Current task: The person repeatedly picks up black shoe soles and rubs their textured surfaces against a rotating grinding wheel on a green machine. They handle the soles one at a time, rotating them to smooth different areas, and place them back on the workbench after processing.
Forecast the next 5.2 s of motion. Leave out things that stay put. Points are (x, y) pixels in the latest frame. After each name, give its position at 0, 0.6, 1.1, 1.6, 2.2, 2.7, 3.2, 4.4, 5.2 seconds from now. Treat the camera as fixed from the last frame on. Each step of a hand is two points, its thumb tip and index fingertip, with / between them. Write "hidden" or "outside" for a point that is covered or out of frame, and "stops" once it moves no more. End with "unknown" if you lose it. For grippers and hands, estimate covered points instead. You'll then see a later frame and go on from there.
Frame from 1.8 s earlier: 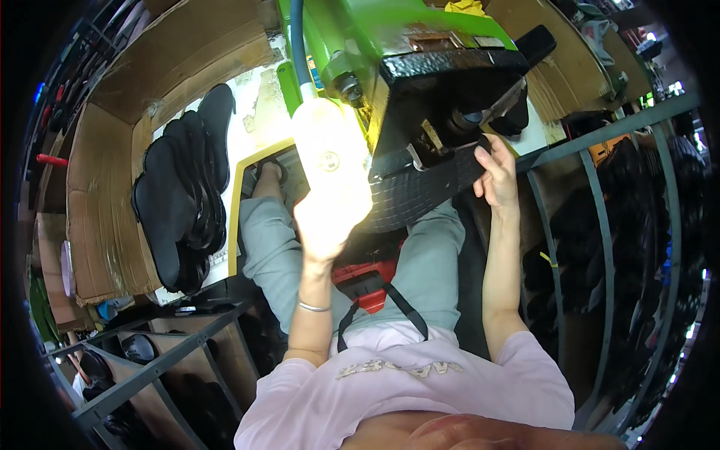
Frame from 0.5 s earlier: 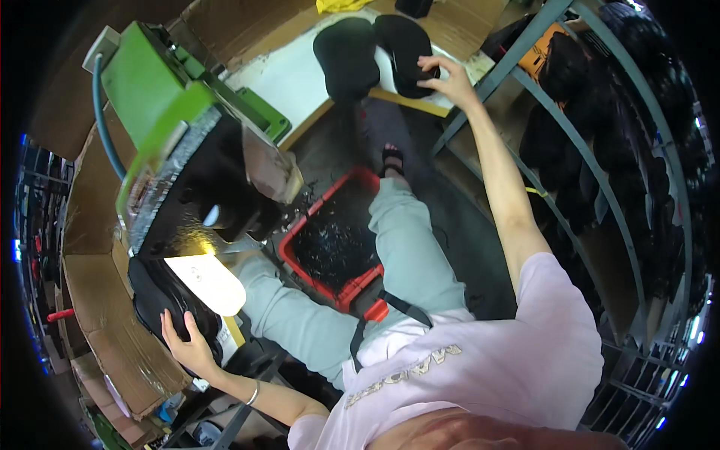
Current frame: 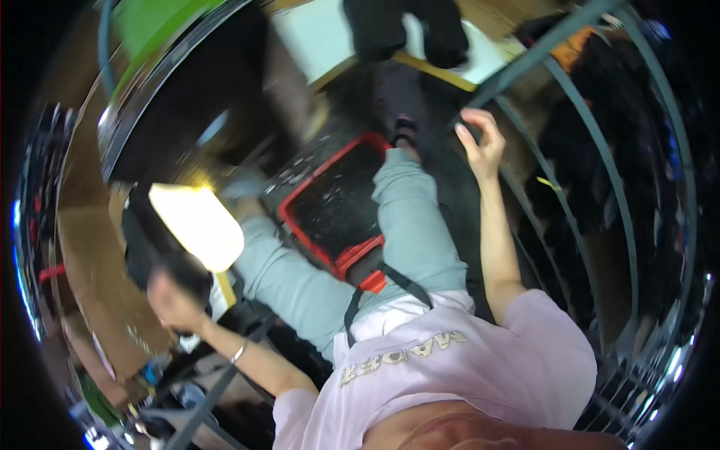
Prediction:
black shoe sole: (163, 261) (135, 265) (364, 220) (401, 33) hidden hidden (378, 10) stops
black shoe sole: hidden hidden (142, 261) (142, 261) (144, 265) (180, 341) (362, 216) (318, 229) (312, 207)
left hand: (163, 276)/(161, 275) (159, 292)/(149, 296) (329, 204)/(315, 203) (396, 180)/(391, 160) (182, 285)/(171, 277) (266, 345)/(264, 350) (361, 196)/(355, 184) (327, 223)/(315, 212) (286, 216)/(265, 207)
right hand: (459, 126)/(464, 118) (370, 232)/(367, 223) (395, 257)/(388, 240) (430, 63)/(424, 36) (407, 41)/(421, 20) (341, 246)/(334, 175) (385, 260)/(376, 236) (317, 195)/(323, 164) (393, 101)/(387, 87)

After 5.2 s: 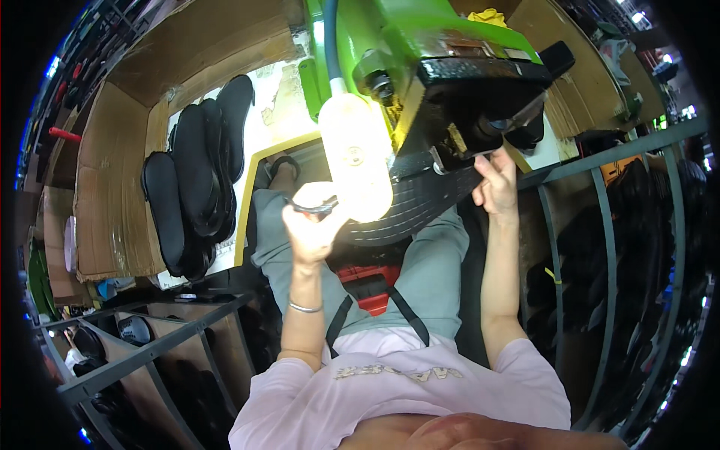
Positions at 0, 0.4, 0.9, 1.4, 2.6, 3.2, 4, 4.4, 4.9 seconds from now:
black shoe sole: (405, 208) (348, 231) (602, 188) (538, 107) stops
black shoe sole: (197, 164) (197, 164) (197, 164) (198, 155) (416, 222) (386, 206) (412, 224) (413, 200) (369, 217)
left hand: (351, 207)/(336, 190) (296, 252)/(285, 245) (269, 221)/(258, 207) (208, 203)/(195, 193) (416, 203)/(407, 189) (317, 209)/(305, 189) (401, 201)/(395, 189) (348, 222)/(334, 200) (344, 254)/(340, 241)
right hand: (477, 156)/(474, 142) (400, 201)/(411, 182) (578, 205)/(606, 202) (526, 143)/(541, 130) (423, 275)/(422, 243) (452, 180)/(461, 158) (413, 274)/(411, 257) (483, 183)/(482, 168) (398, 198)/(406, 183)

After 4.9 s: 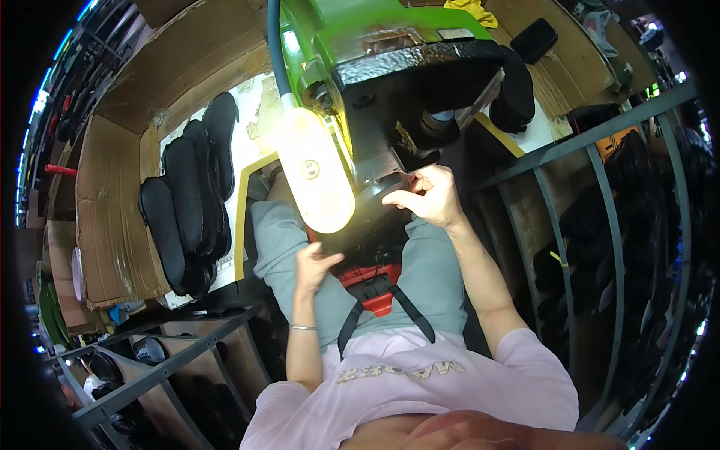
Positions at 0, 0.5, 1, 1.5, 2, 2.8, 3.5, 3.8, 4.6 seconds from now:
black shoe sole: (362, 219) (522, 86) (525, 101) (515, 98) stops
black shoe sole: (183, 193) (183, 193) (189, 213) (188, 215) (409, 237) (408, 191) (378, 216) (402, 214) (398, 224)
left hand: (343, 257)/(338, 245) (205, 226)/(181, 214) (211, 243)/(187, 219) (191, 244)/(177, 242) (416, 223)/(408, 210) (319, 219)/(307, 197) (376, 208)/(366, 194) (378, 211)/(367, 197) (390, 198)/(384, 194)
right hand: (385, 198)/(393, 182) (535, 120)/(554, 108) (497, 129)/(505, 117) (404, 268)/(402, 256) (405, 280)/(403, 261) (461, 164)/(462, 139) (384, 220)/(396, 192) (448, 226)/(446, 209) (382, 276)/(376, 266)

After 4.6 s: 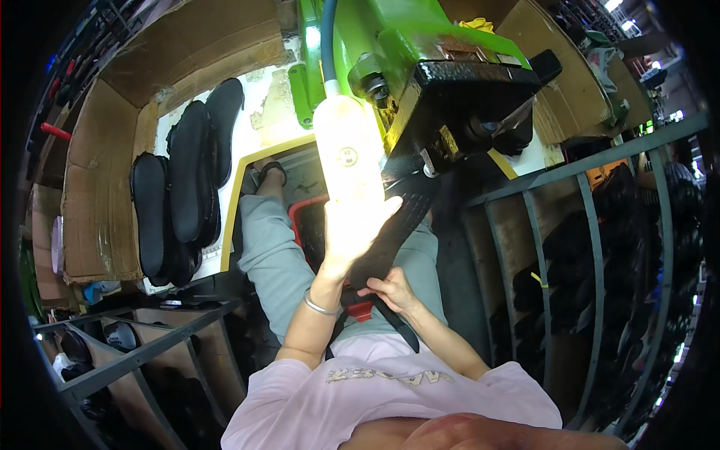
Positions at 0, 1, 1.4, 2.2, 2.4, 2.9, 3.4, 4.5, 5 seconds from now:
black shoe sole: (394, 231) (349, 218) (357, 227) (524, 110) (521, 122) stops
black shoe sole: (189, 169) (189, 169) (189, 169) (199, 161) (208, 169) (485, 152) hidden hidden hidden
black shoe sole: hidden hidden hidden hidden hidden (198, 156) (185, 154) (256, 275) (412, 229)
left hand: (389, 204)/(383, 199) (283, 216)/(273, 192) (325, 276)/(321, 270) (198, 220)/(185, 206) (202, 241)/(195, 236) (369, 280)/(369, 259) (215, 197)/(192, 182) (303, 284)/(296, 276) (403, 208)/(399, 208)
right hand: (369, 282)/(363, 272) (424, 185)/(431, 167) (373, 207)/(391, 188) (518, 138)/(528, 126) (503, 175)/(512, 162) (506, 198)/(510, 161) (492, 87)/(490, 80) (385, 279)/(392, 226) (405, 287)/(401, 263)

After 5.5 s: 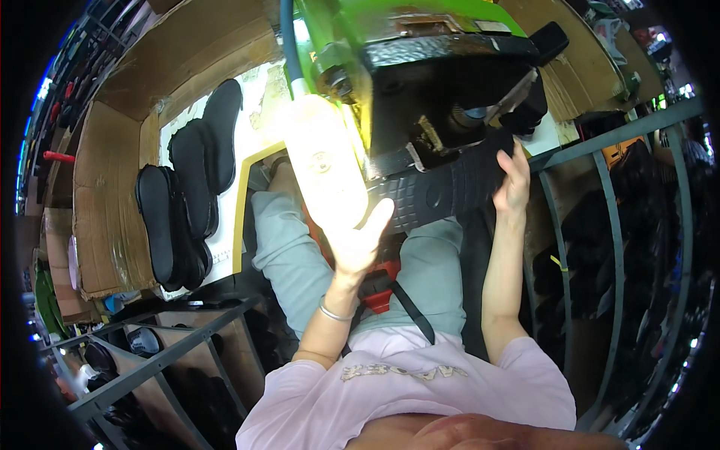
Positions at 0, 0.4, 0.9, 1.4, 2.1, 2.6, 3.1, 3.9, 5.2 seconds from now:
black shoe sole: (439, 189) (351, 210) (395, 216) (423, 200) (372, 215) (549, 94) (542, 93) (532, 92) (532, 92)
black shoe sole: (193, 178) (193, 178) (193, 178) (193, 178) (193, 178) (193, 178) (192, 174) (419, 223) (401, 206)
left hand: (377, 203)/(368, 193) (291, 212)/(280, 194) (400, 213)/(395, 199) (374, 211)/(356, 196) (363, 254)/(358, 248) (217, 230)/(189, 208) (219, 224)/(202, 210) (412, 200)/(397, 199) (393, 202)/(384, 188)
right hand: (501, 156)/(504, 133) (428, 180)/(439, 152) (402, 199)/(416, 175) (485, 198)/(483, 189) (377, 199)/(392, 177) (560, 130)/(578, 126) (502, 131)/(508, 115) (407, 283)/(406, 257) (400, 217)/(416, 190)

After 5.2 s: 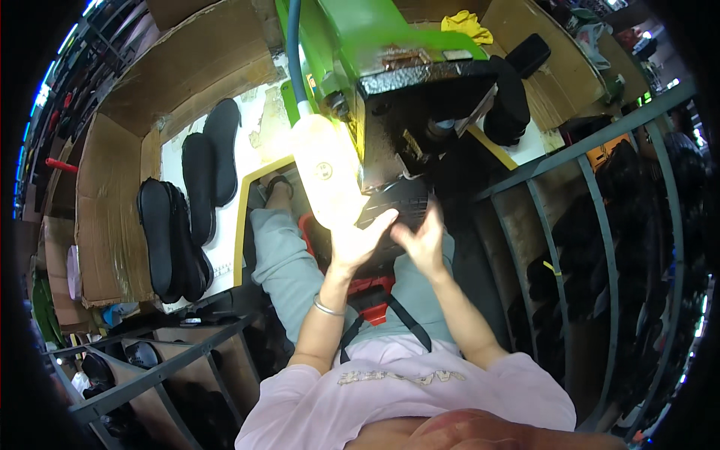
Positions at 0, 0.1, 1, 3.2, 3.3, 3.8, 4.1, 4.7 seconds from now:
black shoe sole: (394, 219) (394, 227) (432, 213) (507, 98) stops
black shoe sole: (199, 187) (199, 187) (199, 187) (392, 273) (404, 249) (422, 215) (393, 198) (379, 234)
left hand: (386, 215)/(377, 202) (383, 213)/(374, 201) (387, 225)/(378, 213) (395, 254)/(387, 243) (415, 227)/(408, 220) (373, 213)/(367, 212) (325, 223)/(313, 210) (374, 224)/(367, 214)
right hand: (393, 229)/(408, 203) (391, 274)/(391, 257) (499, 207)/(497, 194) (409, 293)/(406, 286) (408, 290)/(404, 274) (470, 238)/(478, 221) (451, 187)/(456, 168) (378, 214)/(398, 187)

